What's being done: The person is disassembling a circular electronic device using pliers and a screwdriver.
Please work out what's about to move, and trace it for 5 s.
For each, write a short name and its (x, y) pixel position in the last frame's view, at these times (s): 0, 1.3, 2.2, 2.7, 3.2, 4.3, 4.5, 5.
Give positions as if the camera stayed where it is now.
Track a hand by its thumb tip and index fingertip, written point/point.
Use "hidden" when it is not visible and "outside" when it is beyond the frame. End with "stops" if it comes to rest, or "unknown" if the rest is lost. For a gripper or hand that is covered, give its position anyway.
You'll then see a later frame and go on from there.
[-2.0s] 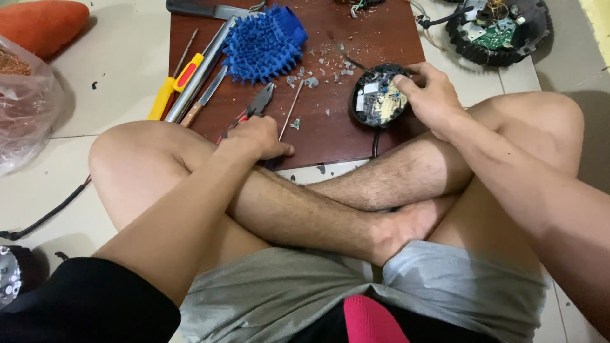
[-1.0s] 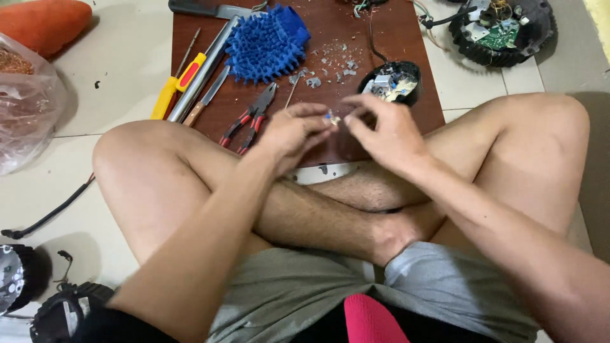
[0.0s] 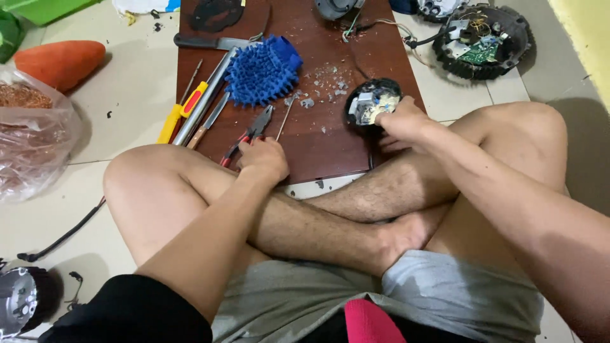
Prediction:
round black electronic device with cables: (373, 106) (360, 126) (364, 126) (382, 130) (398, 126) (387, 136) (390, 130) (387, 133)
purple-handled screwdriver: (278, 139) (330, 163) (345, 168) (364, 164) (363, 155) (361, 163) stops
left hand: (278, 148)/(267, 146) (327, 161)/(335, 162) (344, 184)/(353, 177) (363, 188)/(369, 179) (363, 163)/(362, 170) (367, 163)/(371, 170) (359, 187)/(359, 186) (352, 169)/(352, 167)
right hand: (375, 119)/(405, 104) (379, 121)/(379, 102) (372, 120)/(384, 107) (362, 95)/(378, 107) (383, 90)/(407, 117) (366, 102)/(390, 114) (381, 95)/(407, 125) (367, 98)/(400, 114)

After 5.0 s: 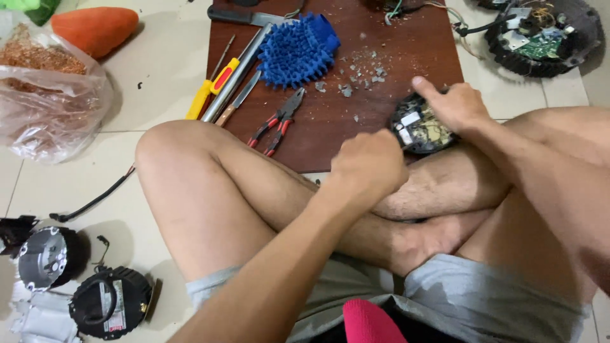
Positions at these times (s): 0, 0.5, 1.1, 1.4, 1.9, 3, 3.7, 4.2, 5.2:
round black electronic device with cables: (423, 124) (418, 119) (418, 119) (418, 119) (410, 120) (409, 125) (405, 129) (411, 126) (413, 119)
purple-handled screwdriver: (400, 152) (383, 169) (380, 176) (379, 178) (372, 156) (376, 156) (376, 164) stops
left hand: (388, 161)/(386, 157) (377, 180)/(382, 172) (375, 186)/(381, 177) (375, 196)/(380, 187) (369, 172)/(374, 167) (366, 159)/(370, 160) (363, 172)/(366, 173) (384, 166)/(386, 169) (378, 170)/(385, 166)
right hand: (407, 84)/(440, 104) (429, 108)/(433, 90) (422, 114)/(425, 109) (439, 99)/(438, 88) (425, 117)/(416, 94) (431, 115)/(414, 90) (428, 115)/(413, 91) (431, 115)/(414, 93) (433, 106)/(425, 89)

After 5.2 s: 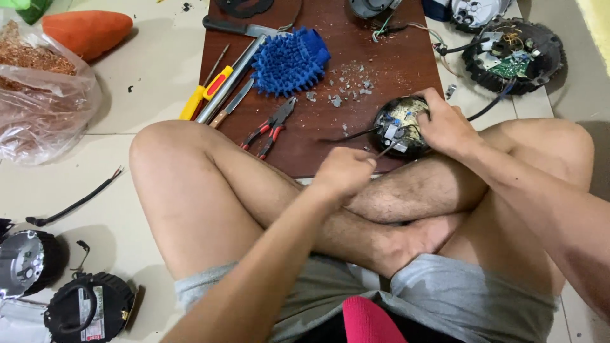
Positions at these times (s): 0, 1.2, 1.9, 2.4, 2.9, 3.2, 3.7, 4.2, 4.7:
purple-handled screwdriver: (374, 160) (363, 150) (336, 130) (345, 131) stops
red and black pliers: (273, 125) (273, 125) (273, 125) (281, 119) (302, 125) (300, 126) (308, 110) (370, 155) (376, 158)
left hand: (372, 170)/(378, 168) (361, 165)/(367, 157) (337, 159)/(331, 143) (282, 136)/(262, 126) (300, 137)/(285, 138) (305, 139)/(300, 138) (303, 138)/(303, 126) (371, 170)/(369, 176) (384, 154)/(383, 161)
right hand: (421, 114)/(414, 98) (425, 114)/(422, 116) (398, 146)/(408, 138) (391, 151)/(405, 134) (397, 137)/(401, 136) (395, 134)/(401, 133) (423, 97)/(435, 97) (413, 117)/(431, 98) (399, 127)/(417, 106)

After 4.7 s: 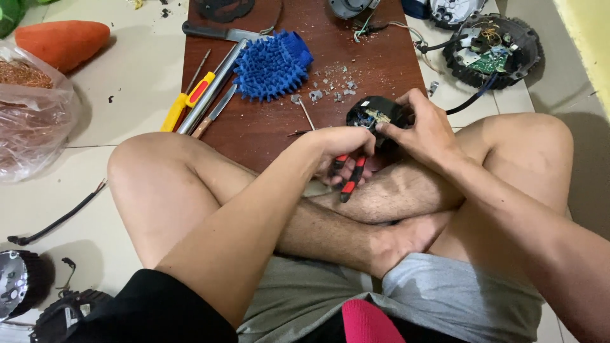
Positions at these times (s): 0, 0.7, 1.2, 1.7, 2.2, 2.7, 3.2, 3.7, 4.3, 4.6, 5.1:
round black electronic device with cables: (377, 122) (378, 126) (369, 132) (371, 133) (378, 108) (379, 112) (379, 112) (386, 119) (374, 130) (379, 128) (370, 130)
purple-handled screwdriver: (314, 129) (314, 129) (314, 129) (314, 129) (314, 129) (314, 129) (314, 129) (306, 139) (293, 161) (284, 177) (294, 164)
red and black pliers: (356, 160) (341, 156) (351, 153) (350, 149) (348, 145) (343, 147) (278, 122) (274, 129) stops
left hand: (367, 154)/(366, 161) (334, 154)/(329, 149) (346, 175)/(335, 172) (350, 171)/(334, 165) (347, 162)/(337, 165) (344, 163)/(337, 162) (288, 142)/(271, 126) (312, 143)/(305, 153) (336, 171)/(337, 173) (324, 158)/(331, 165) (333, 164)/(333, 167)
right hand: (381, 126)/(398, 105) (386, 108)/(395, 105) (376, 117)/(387, 107) (381, 113)/(386, 108) (409, 84)/(414, 96) (384, 130)/(378, 115) (421, 74)/(435, 75) (403, 112)/(404, 95) (385, 121)/(384, 103) (388, 116)/(391, 102) (379, 116)/(381, 105)

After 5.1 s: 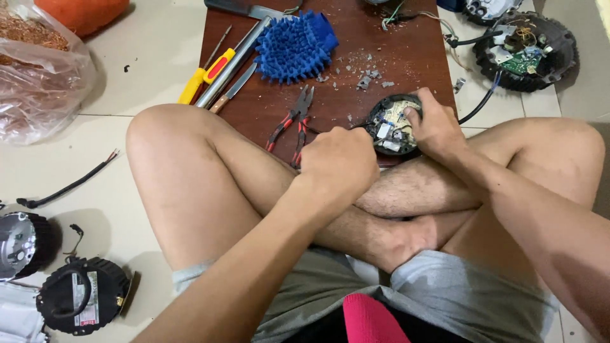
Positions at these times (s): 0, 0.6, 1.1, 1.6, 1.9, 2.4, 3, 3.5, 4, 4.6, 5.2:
round black electronic device with cables: (396, 125) (399, 123) (404, 113) (432, 24) (417, 55) (422, 102) (407, 118) (402, 121) (400, 129) stops
purple-handled screwdriver: (376, 141) (367, 146) (372, 146) (330, 112) (325, 112) (356, 127) (365, 138) (363, 133) (360, 142) (342, 150) (360, 152)
left hand: (359, 156)/(357, 159) (352, 150)/(357, 153) (364, 151)/(370, 149) (337, 131)/(350, 125) (340, 134)/(353, 128) (359, 157)/(361, 143) (345, 157)/(352, 155) (342, 149)/(341, 150) (348, 149)/(347, 155) (345, 153)/(346, 156) (361, 170)/(361, 170)
right hand: (408, 111)/(409, 100) (411, 109)/(411, 98) (406, 112)/(420, 102) (437, 50)/(458, 2) (433, 69)/(443, 38) (429, 102)/(447, 85) (420, 93)/(431, 92) (412, 93)/(411, 94) (406, 102)/(404, 103) (411, 103)/(410, 106) (410, 105)/(413, 104)

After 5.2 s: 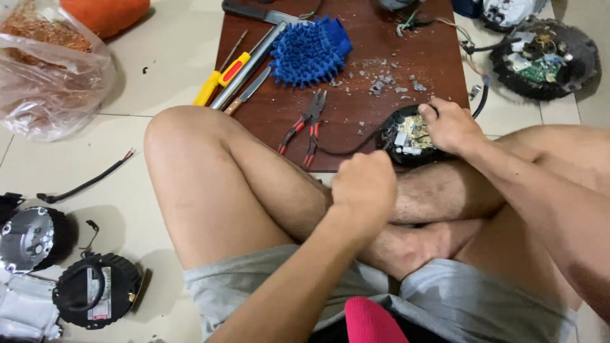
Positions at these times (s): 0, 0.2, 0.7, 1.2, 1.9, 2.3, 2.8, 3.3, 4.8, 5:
round black electronic device with cables: (413, 135) (416, 133) (419, 132) (416, 129) (419, 131) (419, 129) (423, 126) (420, 128) (415, 129) (415, 129)
purple-handled screwdriver: (383, 152) (370, 157) (378, 152) (386, 147) (376, 129) (356, 133) (379, 152) (385, 153) (348, 136) (355, 125)
left hand: (375, 172)/(374, 172) (364, 164)/(370, 160) (399, 145)/(393, 149) (374, 166)/(377, 167) (360, 133)/(363, 133) (350, 138)/(354, 136) (373, 149)/(381, 146) (380, 151)/(384, 159) (340, 134)/(347, 135) (340, 132)/(348, 135)
right hand: (425, 107)/(428, 106) (427, 106)/(427, 108) (424, 106)/(422, 108) (433, 100)/(433, 104) (433, 105)/(432, 106) (432, 105)/(432, 106) (440, 103)/(444, 96) (437, 108)/(441, 99) (429, 107)/(426, 108) (427, 109)/(425, 106)

